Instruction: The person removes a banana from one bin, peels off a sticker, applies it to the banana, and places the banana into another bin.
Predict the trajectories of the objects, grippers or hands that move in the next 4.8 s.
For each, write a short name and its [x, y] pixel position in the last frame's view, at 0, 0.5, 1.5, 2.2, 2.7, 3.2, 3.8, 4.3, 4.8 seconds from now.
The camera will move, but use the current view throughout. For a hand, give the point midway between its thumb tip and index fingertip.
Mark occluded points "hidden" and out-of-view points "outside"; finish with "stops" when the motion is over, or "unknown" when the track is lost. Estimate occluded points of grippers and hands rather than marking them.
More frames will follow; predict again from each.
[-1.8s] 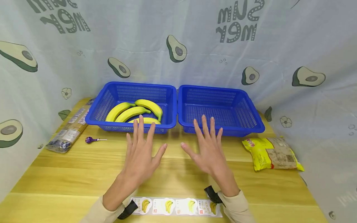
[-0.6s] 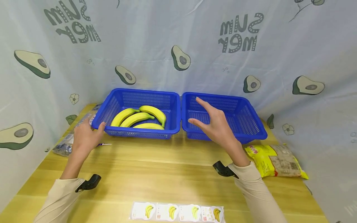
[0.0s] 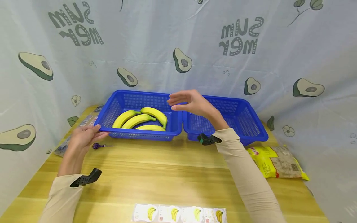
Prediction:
yellow banana: [157, 113] [157, 113] [157, 113] [156, 113] [158, 111] [158, 107] [166, 108] [174, 119] [178, 132]
left hand: [102, 126] [108, 126] [106, 129] [104, 129] [104, 129] [105, 129] [106, 126] [119, 138] [152, 140]
right hand: [177, 103] [163, 102] [162, 111] [164, 113] [165, 111] [165, 103] [173, 105] [183, 117] [188, 131]

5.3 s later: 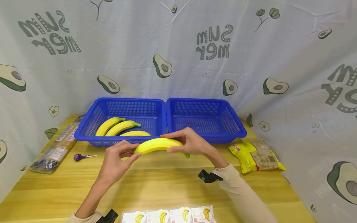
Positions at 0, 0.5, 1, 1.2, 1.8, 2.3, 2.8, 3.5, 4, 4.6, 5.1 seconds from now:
yellow banana: [162, 144] [167, 154] [169, 162] stops
sticker backing strip: [169, 216] [169, 216] [169, 216] [169, 216] [169, 216] [169, 216] [169, 216] [153, 216] stops
white banana-print sticker: [202, 214] [202, 214] [202, 214] [202, 214] [202, 214] [202, 214] [202, 214] [202, 214] [200, 213] [191, 211] [190, 213]
left hand: [147, 152] [155, 163] [158, 170] [158, 171] [158, 171] [159, 171] [180, 190] [203, 213] [203, 214] [191, 215] [190, 215]
right hand: [171, 145] [179, 158] [180, 165] [180, 166] [180, 166] [180, 166] [180, 166] [184, 166] [187, 166] stops

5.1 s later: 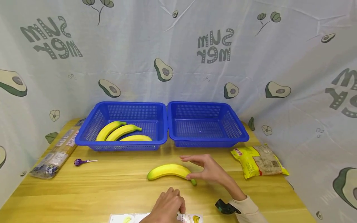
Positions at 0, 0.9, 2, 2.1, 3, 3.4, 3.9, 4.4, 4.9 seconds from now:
sticker backing strip: [155, 219] [155, 217] [151, 192] [151, 192] [153, 192] stops
white banana-print sticker: [192, 219] [190, 214] [179, 181] [179, 181] [179, 179] [180, 178] stops
left hand: [192, 222] [188, 212] [177, 182] [176, 183] [177, 182] [178, 183] [178, 180] [175, 177] [172, 177]
right hand: [190, 170] [190, 172] [181, 182] [181, 181] [181, 181] [180, 182] [179, 181] [180, 181] [183, 180]

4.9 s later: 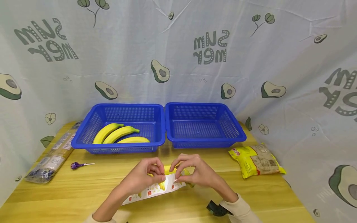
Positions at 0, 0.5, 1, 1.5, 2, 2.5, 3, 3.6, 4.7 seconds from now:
sticker backing strip: [151, 191] [150, 201] [148, 205] stops
white banana-print sticker: [181, 180] [180, 185] [177, 184] [178, 183] [172, 177] [171, 172] [171, 169] stops
left hand: [171, 178] [175, 191] [178, 200] [179, 196] [172, 181] [170, 176] [168, 174] [167, 174] [170, 170]
right hand: [182, 181] [182, 179] [179, 177] [177, 178] [178, 175] [180, 168] [180, 166] [179, 166] [177, 169]

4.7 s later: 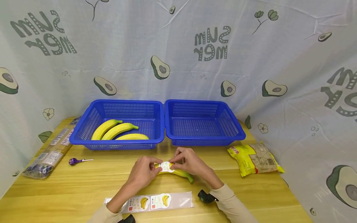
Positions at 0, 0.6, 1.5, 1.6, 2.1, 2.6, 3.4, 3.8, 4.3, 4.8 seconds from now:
yellow banana: [168, 168] [168, 167] [169, 169] [169, 169] [173, 171] [177, 172] [192, 156] [191, 142] [186, 131] [183, 120]
white banana-print sticker: [168, 167] [168, 167] [168, 168] [168, 169] [171, 170] [174, 170] [191, 153] [189, 140] [186, 129] [183, 118]
left hand: [168, 167] [167, 169] [163, 173] [164, 172] [166, 171] [169, 169] [172, 158] [176, 148] [178, 141] [179, 140]
right hand: [176, 167] [177, 168] [181, 168] [181, 166] [177, 164] [178, 165] [195, 148] [195, 135] [193, 124] [190, 114]

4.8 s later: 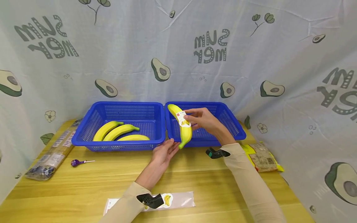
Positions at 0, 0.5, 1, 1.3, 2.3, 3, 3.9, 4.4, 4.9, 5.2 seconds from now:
yellow banana: [184, 121] [182, 114] [182, 116] [182, 118] [180, 125] stops
white banana-print sticker: [184, 119] [182, 112] [182, 114] [182, 116] [180, 124] stops
left hand: [180, 141] [177, 139] [177, 139] [176, 138] [176, 139] [175, 139] [176, 139] [176, 140] [174, 146] [170, 151]
right hand: [190, 115] [188, 109] [189, 111] [189, 113] [187, 122] [187, 124] [187, 124] [188, 118] [184, 110] [176, 114]

